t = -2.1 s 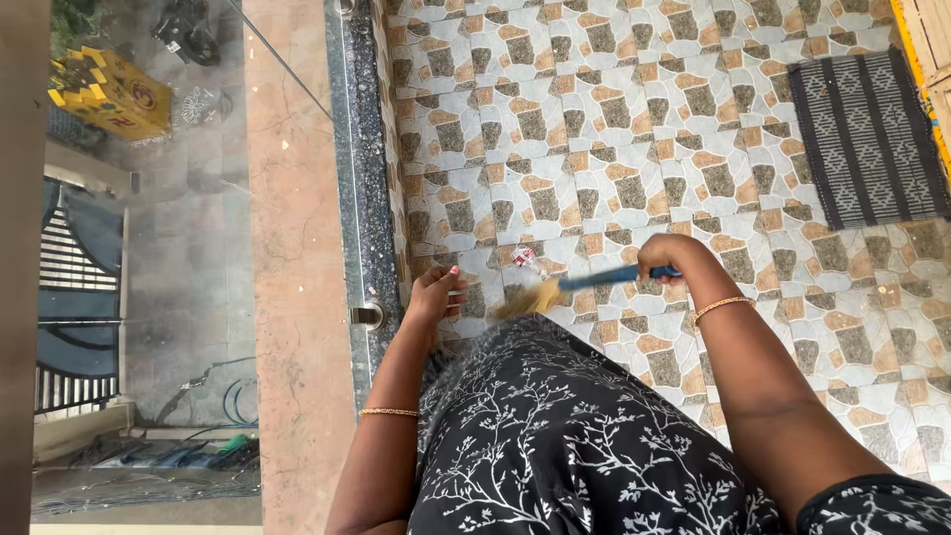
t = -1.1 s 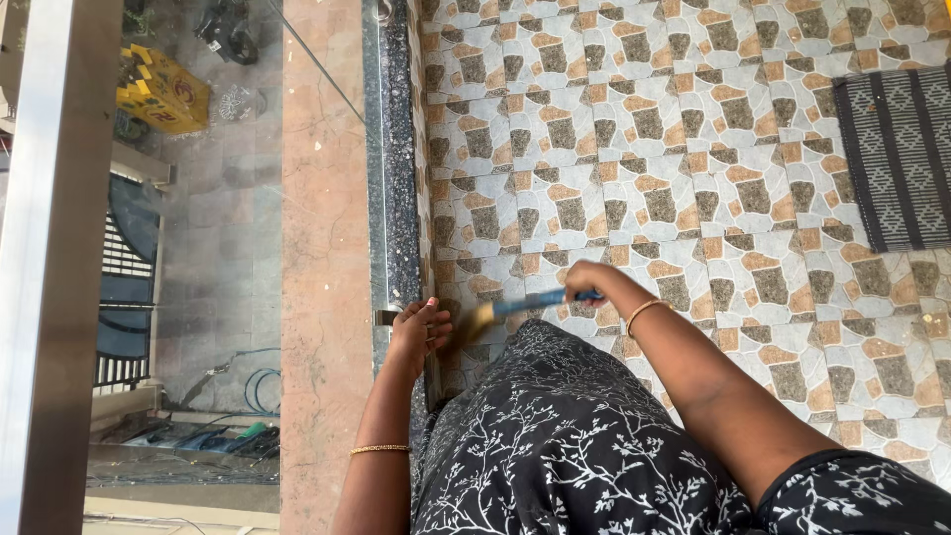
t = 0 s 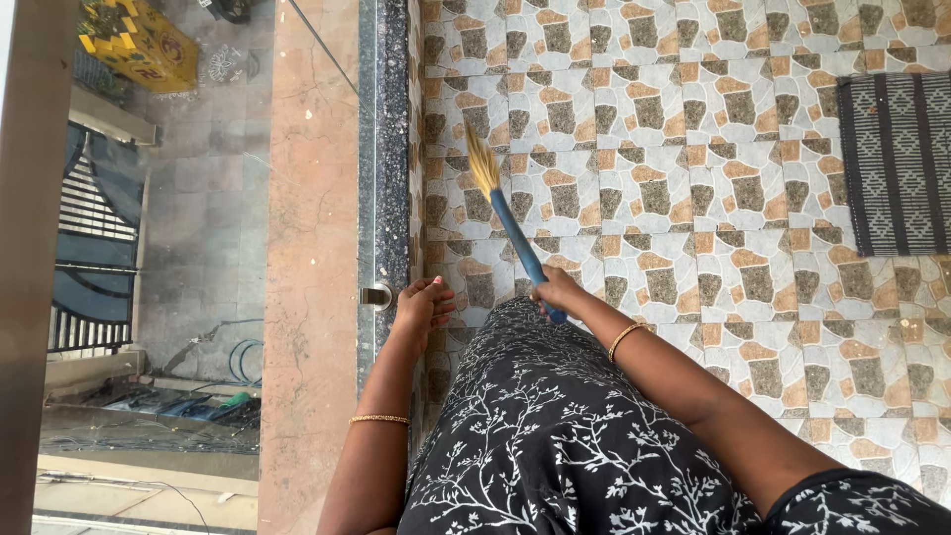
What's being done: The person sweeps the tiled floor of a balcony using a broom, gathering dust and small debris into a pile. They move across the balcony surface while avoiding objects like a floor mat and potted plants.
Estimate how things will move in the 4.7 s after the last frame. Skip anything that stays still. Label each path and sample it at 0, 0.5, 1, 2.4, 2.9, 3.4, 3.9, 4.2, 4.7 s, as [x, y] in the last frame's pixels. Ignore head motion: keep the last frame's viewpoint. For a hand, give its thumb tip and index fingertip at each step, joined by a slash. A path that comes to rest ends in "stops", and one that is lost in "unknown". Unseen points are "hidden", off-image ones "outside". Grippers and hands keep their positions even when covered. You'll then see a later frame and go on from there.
grass broom with blue handle: [505, 217] [504, 254] [525, 289] [528, 218] [591, 215] [588, 261] [550, 185] [523, 270] [557, 209]
left hand: [438, 278]/[442, 283] [448, 278]/[451, 280] [453, 276]/[456, 280] [458, 269]/[460, 273] [470, 263]/[472, 267] [474, 258]/[476, 264] [482, 246]/[487, 255] [472, 249]/[477, 258] [469, 255]/[476, 258]
right hand: [536, 295]/[533, 273] [541, 273]/[546, 276] [588, 304]/[585, 307] [587, 270]/[584, 261] [640, 257]/[646, 256] [652, 272]/[662, 270] [604, 264]/[599, 235] [574, 286]/[579, 289] [605, 260]/[608, 255]

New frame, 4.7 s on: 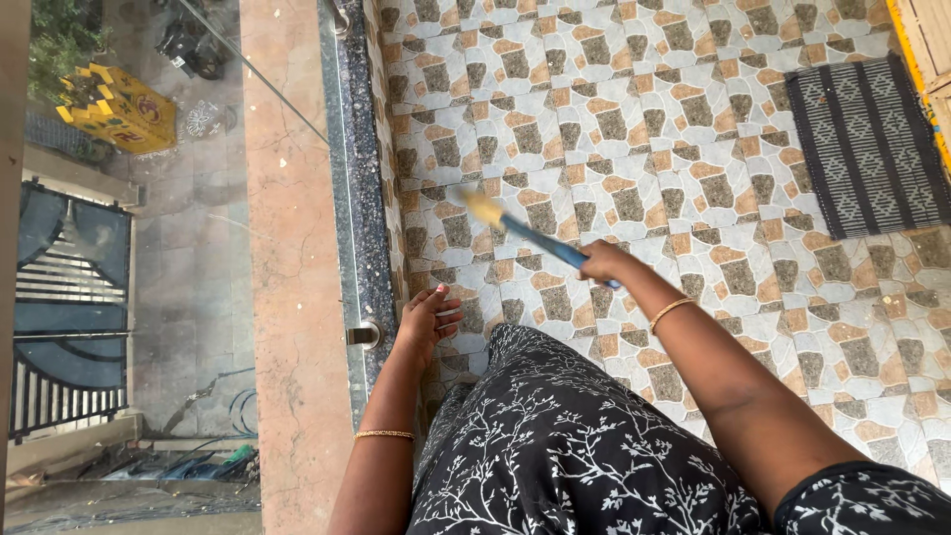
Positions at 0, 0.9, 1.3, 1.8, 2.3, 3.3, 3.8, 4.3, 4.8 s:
grass broom with blue handle: [526, 232] [563, 232] [556, 264] [506, 204] [584, 139] [504, 125] [520, 211] [551, 226] [443, 116]
left hand: [442, 288]/[450, 290] [472, 255]/[474, 262] [475, 242]/[479, 248] [501, 182]/[503, 202] [581, 187]/[566, 178] [479, 201]/[475, 180] [497, 215]/[493, 219] [515, 229]/[507, 233] [452, 178]/[441, 168]
right hand: [579, 276]/[581, 271] [620, 275]/[617, 267] [599, 291]/[606, 290] [528, 196]/[519, 205] [557, 198]/[563, 199] [659, 236]/[665, 236] [695, 282]/[702, 283] [693, 283]/[697, 282] [702, 298]/[704, 298]

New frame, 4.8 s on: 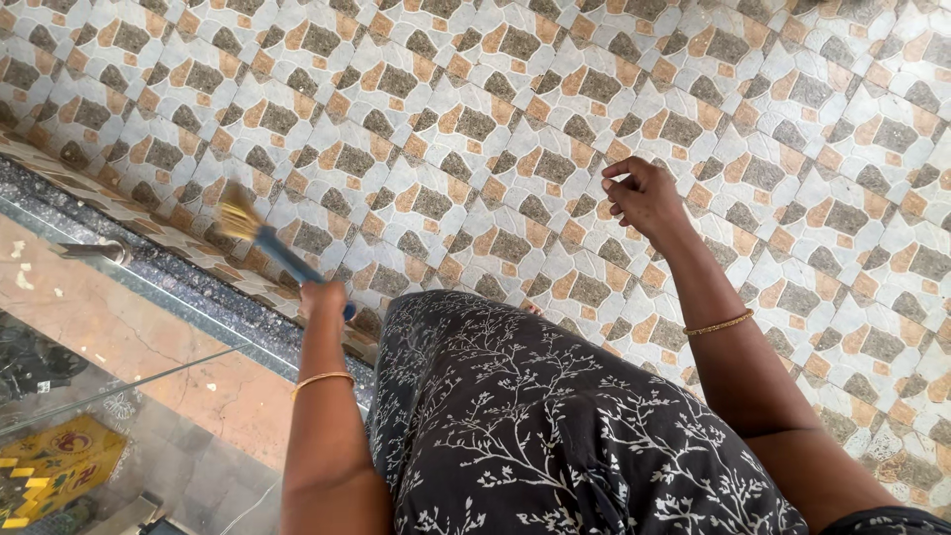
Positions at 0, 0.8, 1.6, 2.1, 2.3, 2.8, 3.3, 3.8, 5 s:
grass broom with blue handle: [276, 250] [349, 218] [395, 181] [545, 157] [514, 183] [438, 118] [457, 185] [488, 93] [740, 130]
left hand: [339, 281]/[323, 283] [392, 246]/[383, 248] [422, 208]/[415, 211] [520, 185]/[515, 194] [496, 198]/[489, 206] [465, 168]/[457, 171] [433, 202]/[432, 214] [507, 138]/[504, 141] [557, 163]/[562, 161]
right hand: [605, 185]/[605, 180] [658, 177]/[657, 170] [709, 158]/[708, 154] [686, 142]/[688, 139] [700, 147]/[702, 143] [664, 149]/[666, 145] [677, 159]/[680, 154] [589, 143]/[586, 155] [716, 140]/[713, 147]

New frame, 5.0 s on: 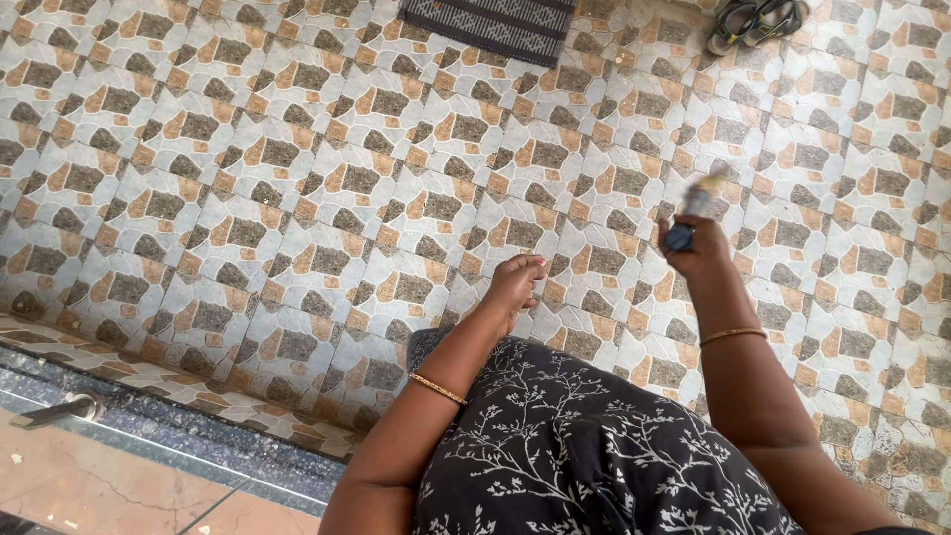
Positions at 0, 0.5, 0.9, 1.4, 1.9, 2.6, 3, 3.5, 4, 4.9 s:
grass broom with blue handle: [694, 208] [440, 234] [546, 164] [456, 266] [575, 159] [458, 97] [619, 127] [433, 100] [589, 117] [601, 120]
left hand: [542, 270]/[545, 264] [482, 242]/[483, 240] [475, 228]/[477, 222] [446, 217]/[448, 212] [445, 205]/[446, 198] [444, 162]/[444, 156] [446, 151]/[446, 147] [460, 137]/[460, 134] [444, 139]/[445, 137] [446, 134]/[447, 132]
right hand: [675, 220]/[673, 224] [499, 261]/[501, 266] [577, 212]/[579, 219] [490, 286]/[495, 288] [571, 198]/[573, 202] [529, 147]/[527, 149] [586, 147]/[594, 152] [526, 137]/[520, 139] [565, 143]/[574, 146] [558, 139]/[565, 142]

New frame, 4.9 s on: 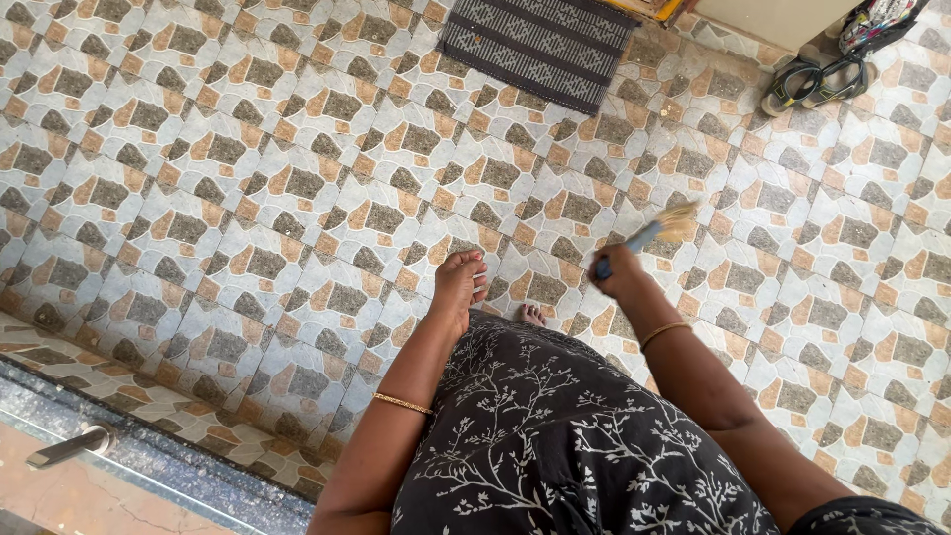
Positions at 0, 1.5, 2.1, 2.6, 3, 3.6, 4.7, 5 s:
grass broom with blue handle: [645, 236] [499, 160] [584, 171] [587, 106] [521, 150] [584, 106] [511, 208] [455, 142]
left hand: [481, 263]/[482, 257] [498, 236]/[498, 232] [515, 218]/[514, 214] [511, 201]/[513, 199] [491, 154]/[494, 153] [469, 140]/[473, 141] [488, 158]/[490, 157] [496, 154]/[499, 153]
right hand: [596, 249]/[603, 251] [577, 218]/[571, 213] [579, 196]/[586, 198] [610, 153]/[614, 157] [546, 175]/[551, 177] [582, 140]/[585, 143] [533, 226]/[539, 231] [549, 176]/[544, 175]

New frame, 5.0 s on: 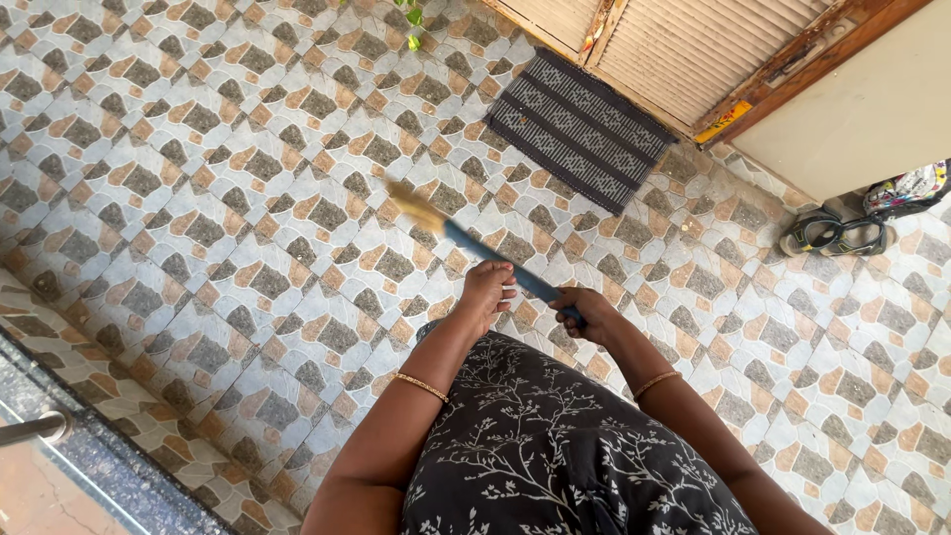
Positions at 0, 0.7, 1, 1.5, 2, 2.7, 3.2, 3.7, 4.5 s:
grass broom with blue handle: [473, 247] [443, 190] [451, 157] [631, 148] [540, 75] [548, 62] [585, 71] [570, 16] [485, 53]
left hand: [508, 272]/[512, 270] [499, 212]/[503, 211] [503, 172]/[506, 177] [463, 109]/[467, 108] [492, 62]/[495, 66] [486, 42]/[487, 50] [479, 44]/[480, 54] [448, 48]/[451, 58] [435, 59]/[438, 70]
right hand: [555, 302]/[551, 297] [524, 250]/[526, 260] [517, 235]/[519, 240] [610, 168]/[616, 176] [571, 129]/[574, 135] [580, 115]/[585, 117] [584, 116]/[588, 118] [578, 66]/[582, 65] [546, 79]/[541, 75]

